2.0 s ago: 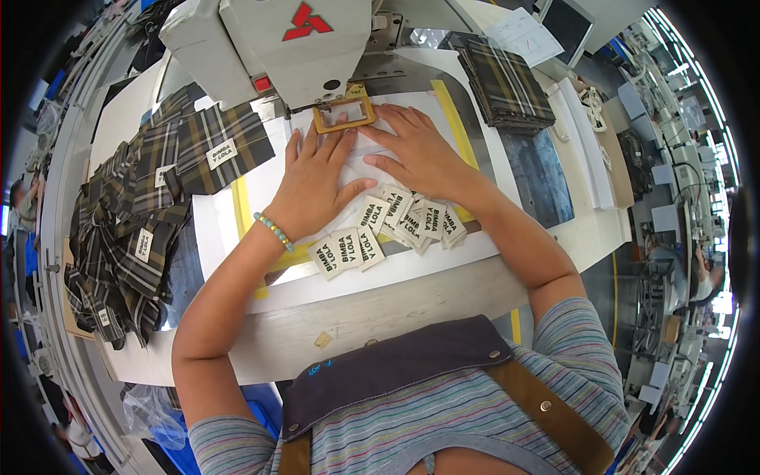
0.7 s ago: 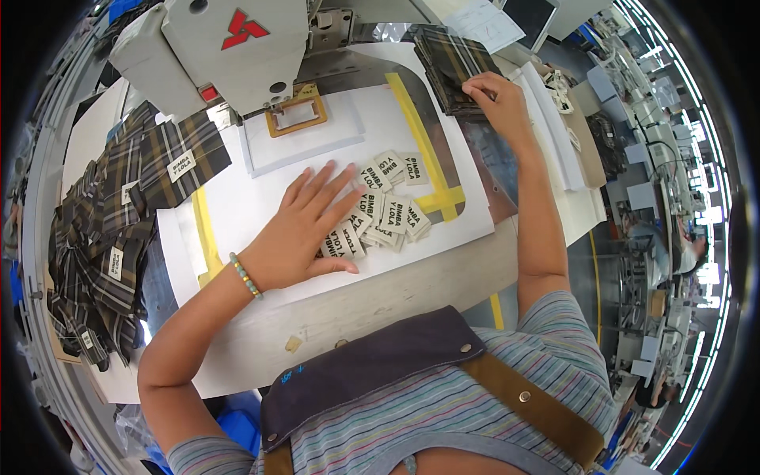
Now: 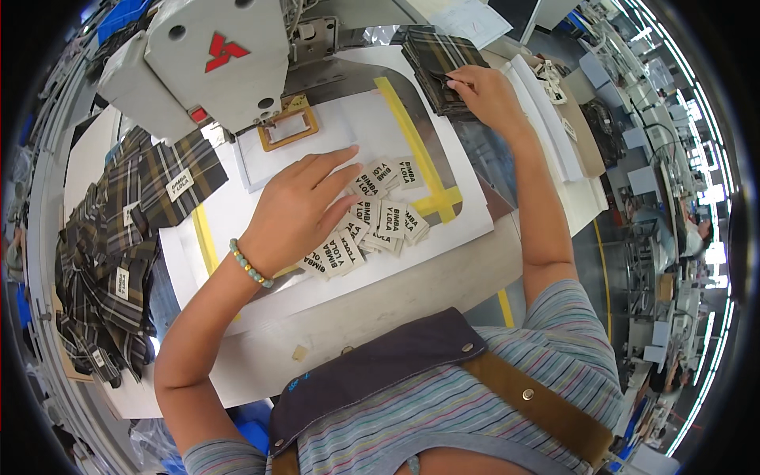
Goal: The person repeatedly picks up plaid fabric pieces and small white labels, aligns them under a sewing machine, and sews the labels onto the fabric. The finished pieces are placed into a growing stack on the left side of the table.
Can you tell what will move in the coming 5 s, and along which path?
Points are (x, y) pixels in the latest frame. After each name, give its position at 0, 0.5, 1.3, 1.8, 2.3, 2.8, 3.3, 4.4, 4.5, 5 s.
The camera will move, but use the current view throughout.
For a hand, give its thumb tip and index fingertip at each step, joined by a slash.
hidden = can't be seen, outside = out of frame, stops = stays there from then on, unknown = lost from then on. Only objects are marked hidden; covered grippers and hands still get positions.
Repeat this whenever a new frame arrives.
plaid fabric piece: (446, 64) (446, 55) (358, 116) (293, 132) stops
left hand: (351, 202)/(359, 170) (358, 204)/(369, 171) (330, 161)/(335, 157) (259, 184)/(266, 174) (261, 212)/(261, 173) (263, 212)/(260, 168) (256, 214)/(259, 176) (259, 220)/(260, 186) (257, 222)/(258, 188) unknown
right hand: (450, 83)/(451, 77) (462, 65)/(468, 67) (409, 150)/(407, 147) (340, 153)/(337, 149) (354, 162)/(341, 138) (355, 170)/(340, 137) (364, 157)/(345, 128) (418, 33)/(427, 44) (416, 36)/(424, 47) (479, 35)/(479, 43)

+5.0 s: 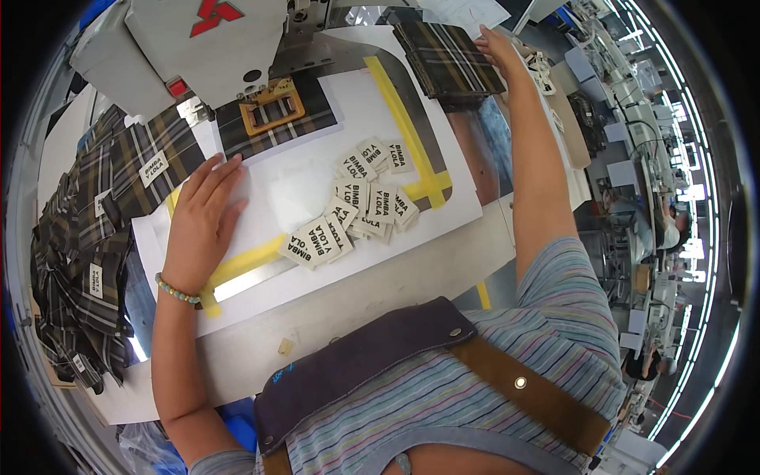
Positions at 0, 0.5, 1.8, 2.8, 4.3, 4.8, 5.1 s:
white BIMBA Y LOLA label: (323, 239) (323, 239) (323, 239) (337, 209) (308, 167) (313, 175) (309, 165)
right hand: (475, 23)/(472, 31) (483, 43)/(488, 43) (345, 168)/(337, 139) (351, 193)/(358, 183) (318, 158)/(316, 148) (294, 163)/(297, 158) (294, 148)/(299, 143)

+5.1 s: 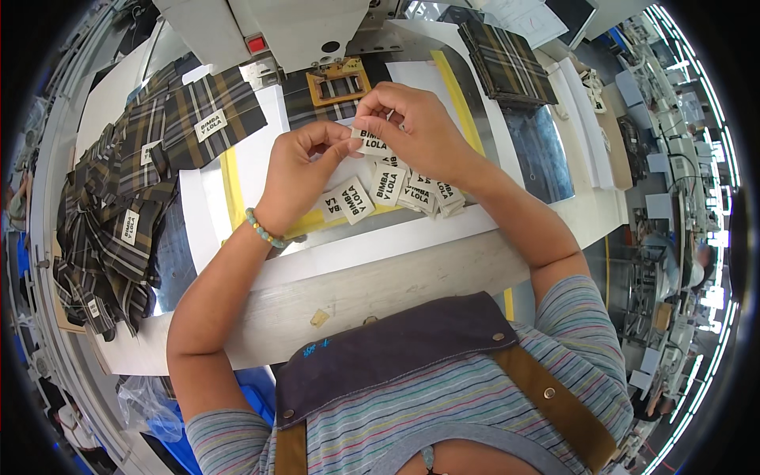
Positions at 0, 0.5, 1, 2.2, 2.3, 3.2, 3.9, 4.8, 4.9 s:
white BIMBA Y LOLA label: (372, 140) (369, 129) (347, 85) (340, 85) (337, 86) (333, 89) (333, 88) (339, 76) (339, 76)
left hand: (354, 145)/(355, 145) (347, 139)/(347, 133) (327, 135)/(329, 111) (335, 129)/(333, 95) (333, 129)/(329, 95) (289, 121)/(297, 95) (290, 134)/(295, 106) (262, 144)/(269, 113) (252, 145)/(261, 117)
right hand: (359, 122)/(364, 119) (386, 121)/(385, 119) (358, 74)/(359, 73) (378, 93)/(358, 91) (373, 94)/(352, 90) (358, 98)/(333, 94) (356, 100)/(331, 95) (369, 69)/(347, 66) (396, 55)/(376, 46)

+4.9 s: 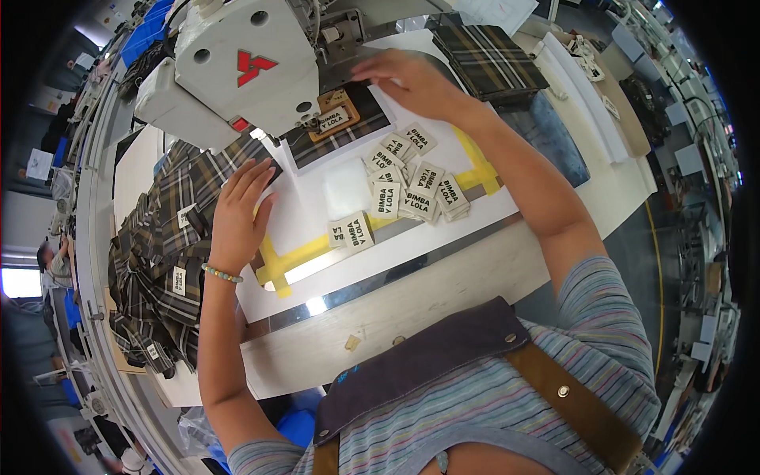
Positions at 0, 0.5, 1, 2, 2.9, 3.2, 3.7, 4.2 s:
plaid fabric piece: (334, 123) (334, 123) (334, 123) (334, 123) (334, 123) (325, 139) (324, 142) (321, 147)
white BIMBA Y LOLA label: (334, 118) (334, 118) (319, 136) hidden (322, 130) (335, 127) (333, 128) (335, 137)
left hand: (272, 197)/(273, 171) (307, 174)/(317, 151) (312, 167)/(317, 142) (309, 157)/(314, 134) (290, 176)/(281, 149) (311, 157)/(299, 148) (309, 151)/(297, 150) (322, 164)/(311, 163)
right hand: (378, 85)/(358, 82) (398, 77)/(381, 72) (394, 82)/(380, 79) (456, 87)/(442, 80) (380, 136)/(368, 121) (389, 145)/(387, 124) (366, 160)/(368, 143) (370, 151)/(372, 143)

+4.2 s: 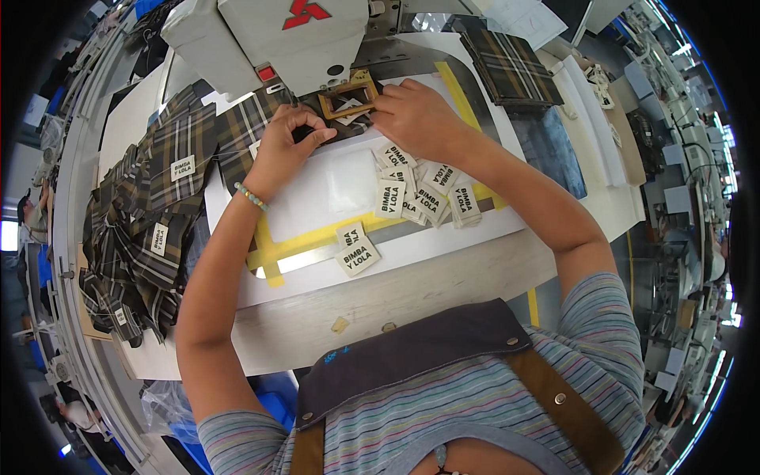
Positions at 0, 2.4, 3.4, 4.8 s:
plaid fabric piece: (342, 116) (218, 148) stops
white BIMBA Y LOLA label: (348, 113) (219, 164) stops
translucent white backing sheet: (327, 196) (327, 196) (336, 159) (351, 153)
left hand: (330, 138)/(318, 135) (362, 200)/(351, 120) (350, 168)/(342, 118) (341, 162)/(342, 151)
right hand: (380, 133)/(384, 125) (365, 164)/(368, 150) (367, 152)/(361, 143) (365, 130)/(364, 134)

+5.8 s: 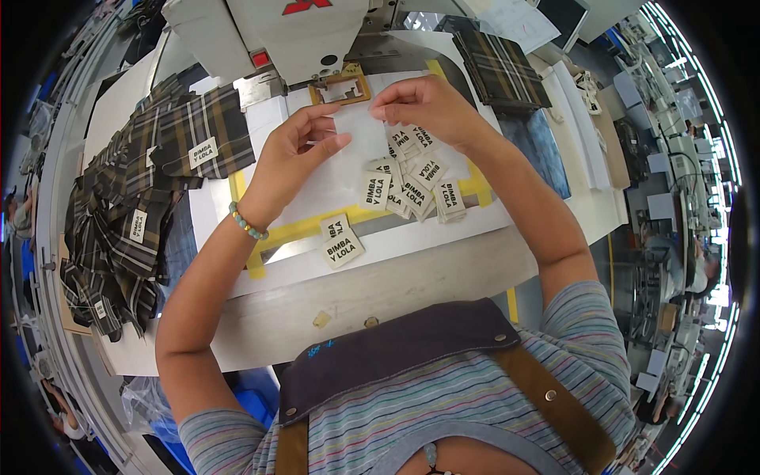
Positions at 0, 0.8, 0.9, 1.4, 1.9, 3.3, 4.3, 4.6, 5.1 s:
plaid fabric piece: (503, 69) (503, 69) (503, 69) (503, 69) (503, 69) (497, 65) (501, 62) (494, 59) (434, 89)
translucent white backing sheet: (360, 129) (358, 130) (354, 119) (343, 103) (343, 98) stops
left hand: (341, 141)/(340, 118) (331, 146)/(330, 133) (333, 153)/(333, 132) (337, 161)/(334, 124) (335, 161)/(331, 122) (263, 166)/(254, 124) (319, 183)/(328, 154) (324, 178)/(336, 147) (392, 125)/(402, 114)
right hand: (374, 117)/(371, 114) (384, 114)/(385, 116) (381, 104)/(380, 104) (384, 103)/(381, 97) (363, 143)/(356, 109) (507, 96)/(503, 85) (484, 89)/(475, 77) (482, 81)/(477, 72) (426, 132)/(426, 123)

